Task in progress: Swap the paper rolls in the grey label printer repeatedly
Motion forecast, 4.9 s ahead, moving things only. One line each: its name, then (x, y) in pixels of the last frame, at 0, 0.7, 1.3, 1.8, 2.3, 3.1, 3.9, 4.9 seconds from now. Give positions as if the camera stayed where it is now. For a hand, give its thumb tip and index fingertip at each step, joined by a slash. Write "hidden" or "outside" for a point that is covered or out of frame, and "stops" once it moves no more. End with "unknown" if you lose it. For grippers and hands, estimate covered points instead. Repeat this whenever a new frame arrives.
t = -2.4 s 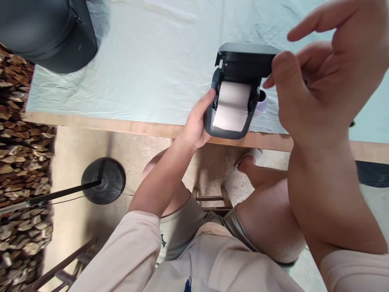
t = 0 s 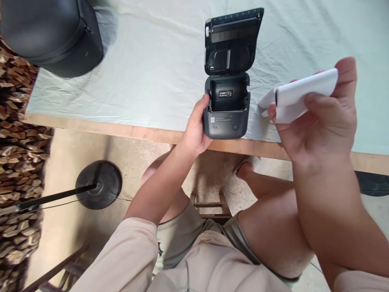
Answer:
grey label printer: (226, 107) (232, 113) (234, 114) (230, 111) (232, 111) (236, 112) (235, 114) (236, 117)
white paper roll with wide black core: (305, 92) (240, 103) (244, 97) (235, 103) (234, 109) (233, 130) (228, 133) (241, 115)
left hand: (204, 91)/(226, 97) (221, 97)/(232, 98) (217, 96)/(231, 103) (210, 93)/(229, 102) (228, 105)/(229, 102) (227, 128)/(228, 99) (204, 93)/(219, 94) (222, 98)/(236, 100)
right hand: (300, 104)/(337, 57) (242, 106)/(241, 100) (248, 98)/(260, 104) (245, 109)/(254, 110) (251, 124)/(255, 119) (244, 108)/(257, 76) (256, 130)/(270, 91) (245, 118)/(241, 99)

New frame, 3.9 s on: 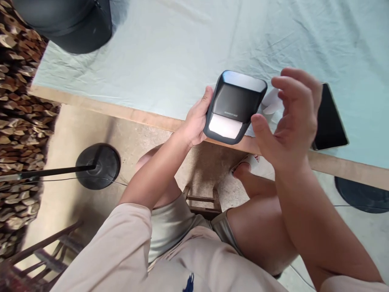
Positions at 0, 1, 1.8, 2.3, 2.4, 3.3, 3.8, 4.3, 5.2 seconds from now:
grey label printer: (233, 108) (233, 110) (227, 102) (227, 103) (229, 102) (231, 104) stops
white paper roll with narrow core: (272, 102) (272, 102) (272, 102) (272, 102) (272, 102) (283, 70) (239, 99) (235, 107) (225, 122)
white paper roll with wide black core: (225, 127) (237, 108) (278, 87) (262, 101) stops
left hand: (204, 83)/(221, 86) (221, 89)/(234, 93) (207, 78)/(228, 82) (207, 80)/(227, 84) (207, 80)/(227, 84) (211, 80)/(231, 84) (213, 83)/(231, 87) (231, 117)/(230, 95) (207, 85)/(226, 94)
right hand: (249, 124)/(266, 83) (242, 113)/(241, 94) (263, 106)/(283, 82) (287, 102)/(302, 70) (279, 100)/(302, 63) (280, 84)/(291, 37) (242, 94)/(237, 99) (278, 68)/(300, 25) (236, 117)/(238, 85)

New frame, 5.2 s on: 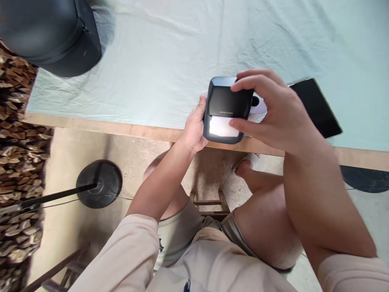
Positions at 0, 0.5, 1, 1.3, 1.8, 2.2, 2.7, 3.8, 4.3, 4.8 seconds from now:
white paper roll with narrow core: (223, 126) (233, 108) (239, 112) (315, 76) (292, 88) (293, 91) (295, 95) stops
white paper roll with wide black core: (257, 105) (257, 105) (257, 105) (257, 105) (257, 105) (259, 109) (300, 74) (233, 114) (227, 133) (223, 131)
left hand: (201, 93)/(221, 100) (213, 95)/(226, 102) (219, 99)/(230, 102) (210, 93)/(226, 100) (211, 94)/(227, 98) (210, 92)/(228, 86) (205, 93)/(219, 87) (235, 119)/(229, 101) (225, 108)/(225, 98) (204, 92)/(225, 94)
right hand: (234, 121)/(233, 92) (279, 67)/(283, 65) (244, 119)/(239, 92) (308, 86)/(316, 65) (285, 103)/(298, 75) (262, 109)/(250, 105) (276, 85)/(293, 69) (269, 96)/(284, 58) (233, 112)/(245, 80) unknown

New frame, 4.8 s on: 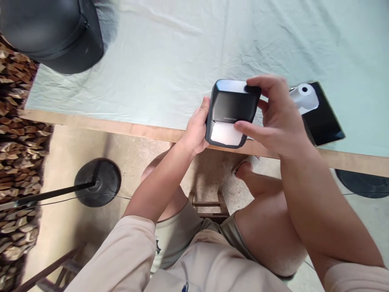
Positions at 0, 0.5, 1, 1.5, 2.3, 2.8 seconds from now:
white paper roll with narrow core: (304, 97) (304, 97) (304, 97) (304, 97) (302, 90) (335, 66)
white paper roll with wide black core: (226, 133) (238, 107) (249, 113) (272, 94) (264, 103) (264, 103)
left hand: (207, 93)/(228, 96) (225, 100)/(235, 97) (231, 105)/(238, 101) (218, 96)/(232, 98) (219, 98)/(233, 98) (219, 99)/(232, 98)

